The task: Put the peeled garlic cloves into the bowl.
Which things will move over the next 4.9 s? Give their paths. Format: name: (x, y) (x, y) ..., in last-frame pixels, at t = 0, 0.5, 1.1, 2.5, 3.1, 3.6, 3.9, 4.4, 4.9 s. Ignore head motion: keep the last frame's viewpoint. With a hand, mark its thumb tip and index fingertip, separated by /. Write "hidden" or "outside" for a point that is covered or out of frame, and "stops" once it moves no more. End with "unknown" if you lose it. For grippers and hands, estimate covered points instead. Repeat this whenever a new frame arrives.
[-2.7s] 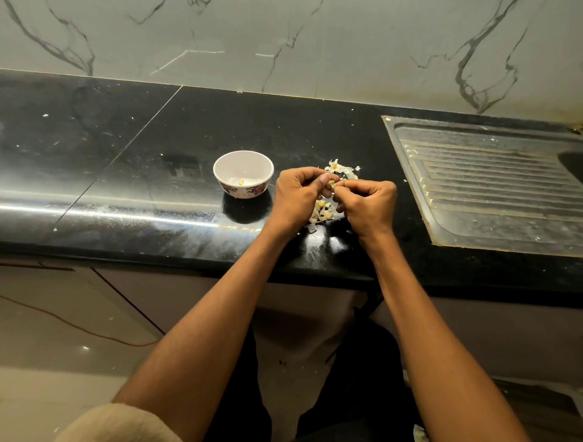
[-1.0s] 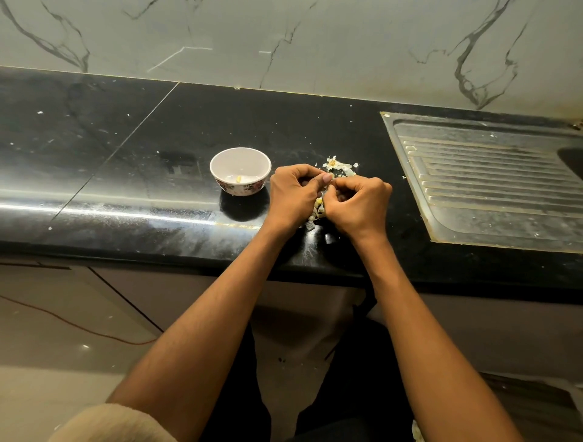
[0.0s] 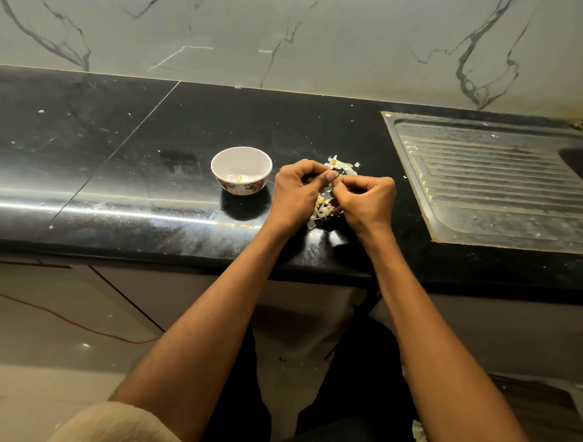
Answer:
right hand: (334, 182)/(329, 184) (337, 180)/(335, 184) (324, 179)/(332, 183) (328, 174)/(335, 181) (342, 176)/(342, 164) (342, 171)/(340, 162) (331, 177)/(330, 174) (331, 181)/(329, 178) (331, 181)/(329, 179)

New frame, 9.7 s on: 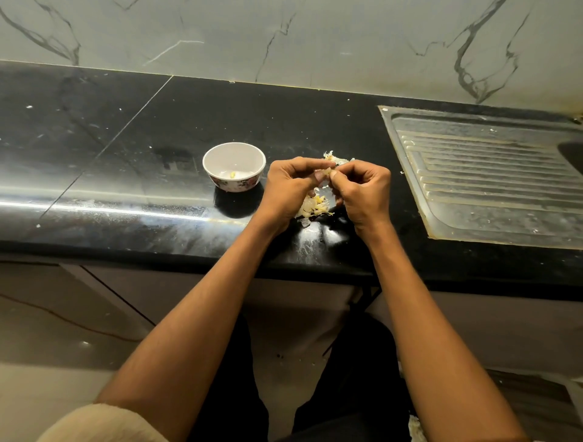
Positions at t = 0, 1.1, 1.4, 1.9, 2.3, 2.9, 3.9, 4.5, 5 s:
left hand: (321, 176)/(327, 167) (322, 170)/(319, 164) (322, 170)/(319, 168) (318, 169)/(315, 166) (322, 180)/(317, 168) (319, 180)/(321, 168) stops
right hand: (331, 172)/(329, 181) (338, 166)/(336, 180) (337, 179)/(334, 168) (326, 173)/(326, 173) (329, 177)/(327, 176) (329, 176)/(328, 176) (329, 172)/(327, 182) (329, 173)/(327, 180) (333, 173)/(330, 177)

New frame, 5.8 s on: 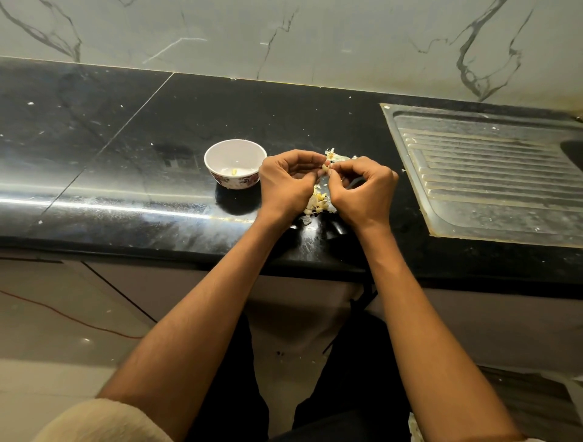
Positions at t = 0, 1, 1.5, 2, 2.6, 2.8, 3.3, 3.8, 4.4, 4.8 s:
left hand: (318, 174)/(321, 162) (315, 183)/(330, 170) (328, 180)/(327, 167) (329, 174)/(328, 168) (326, 172)/(329, 170) (327, 171)/(328, 171) (324, 175)/(324, 169) (319, 166)/(321, 166) (322, 169)/(322, 167) (323, 173)/(323, 171)
right hand: (332, 171)/(329, 169) (330, 178)/(327, 178) (326, 173)/(327, 174) (328, 170)/(330, 175) (332, 170)/(331, 174) (332, 170)/(330, 175) (337, 173)/(332, 172) (344, 170)/(340, 176) (330, 170)/(333, 169) (331, 172)/(331, 174)

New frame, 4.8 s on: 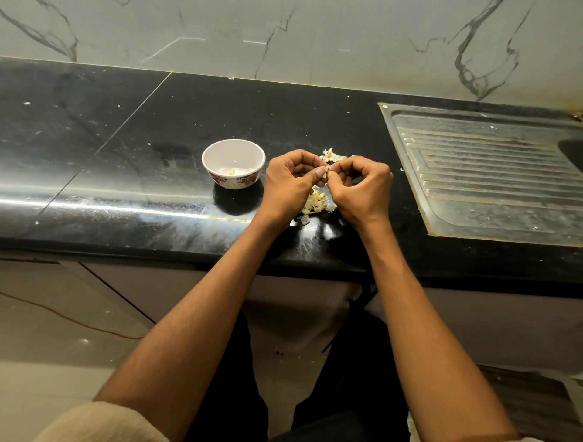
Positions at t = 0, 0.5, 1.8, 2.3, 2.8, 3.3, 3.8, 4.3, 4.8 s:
small garlic clove: (327, 170) (327, 170) (327, 176) (323, 173) (327, 158) (243, 138) hidden hidden hidden
left hand: (321, 173)/(321, 171) (324, 174)/(321, 168) (329, 183)/(320, 173) (322, 184)/(319, 175) (302, 172)/(317, 157) (298, 168)/(300, 167) (304, 178)/(311, 176) (304, 174)/(316, 162) (280, 141)/(313, 153)
right hand: (330, 172)/(330, 174) (340, 168)/(337, 170) (329, 177)/(334, 173) (322, 174)/(324, 175) (327, 160)/(331, 160) (251, 142)/(236, 132) (279, 143)/(272, 129) (332, 182)/(338, 174) (323, 191)/(322, 180)

